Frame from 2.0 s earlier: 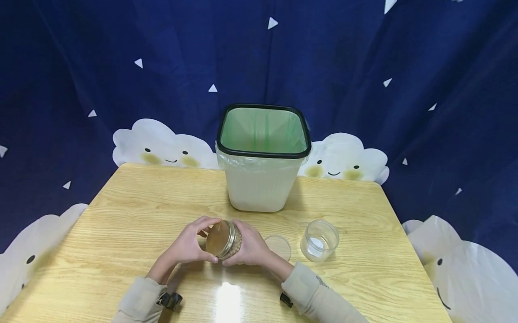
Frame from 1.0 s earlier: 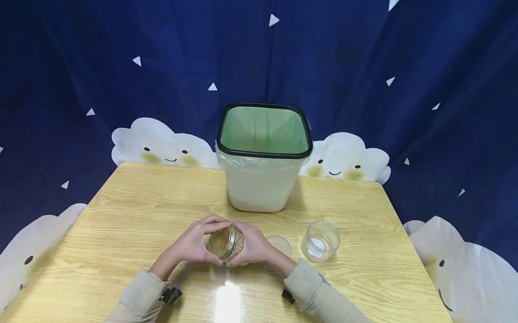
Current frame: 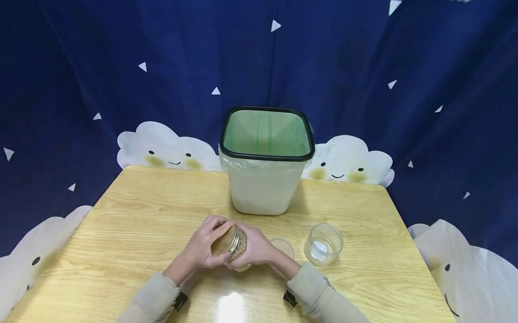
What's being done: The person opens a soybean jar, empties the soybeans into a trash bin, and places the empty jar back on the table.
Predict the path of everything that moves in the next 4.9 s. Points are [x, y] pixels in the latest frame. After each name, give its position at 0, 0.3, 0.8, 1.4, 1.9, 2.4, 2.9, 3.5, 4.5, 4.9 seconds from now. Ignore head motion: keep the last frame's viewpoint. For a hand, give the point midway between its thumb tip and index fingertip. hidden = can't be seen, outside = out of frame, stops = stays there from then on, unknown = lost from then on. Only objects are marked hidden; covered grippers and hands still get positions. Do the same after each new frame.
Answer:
right hand: [228, 247] [228, 246] [230, 240] [236, 238] [234, 241] [232, 240] [236, 244] stops

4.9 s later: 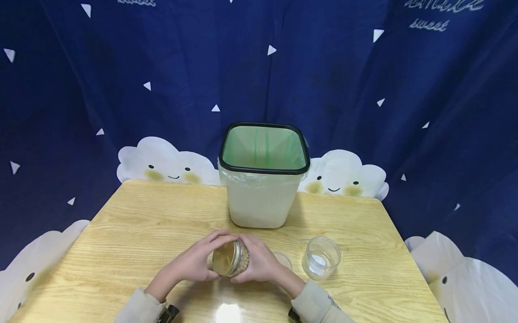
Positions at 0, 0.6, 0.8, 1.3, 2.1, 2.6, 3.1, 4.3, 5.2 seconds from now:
clear plastic soybean jar: [241, 258] [241, 257] [242, 258] [242, 257] [242, 255] [242, 251] [251, 250] [272, 241] [278, 233]
metal jar lid: [226, 257] [226, 254] [228, 255] [225, 254] [222, 251] [208, 244] [191, 250] [185, 264] [186, 263]
left hand: [231, 258] [232, 252] [231, 256] [234, 254] [230, 250] [214, 245] [199, 249] [191, 246] [200, 177]
right hand: [235, 257] [236, 257] [237, 256] [235, 258] [236, 256] [243, 252] [252, 251] [271, 242] [279, 234]

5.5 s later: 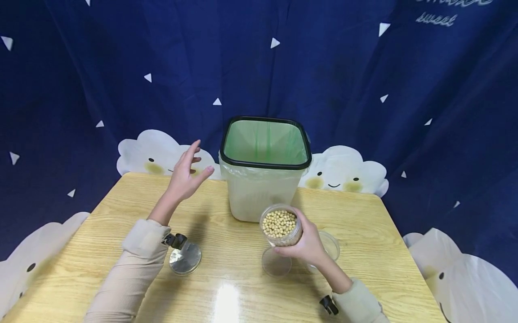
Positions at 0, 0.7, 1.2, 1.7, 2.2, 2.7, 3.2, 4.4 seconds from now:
clear plastic soybean jar: [282, 226] [299, 205] [319, 181] [330, 144] [319, 124] [312, 114] [310, 111] hidden
left hand: [209, 154] [231, 147] stops
right hand: [281, 227] [299, 205] [318, 179] [328, 141] [321, 121] [312, 116] [311, 112] unknown

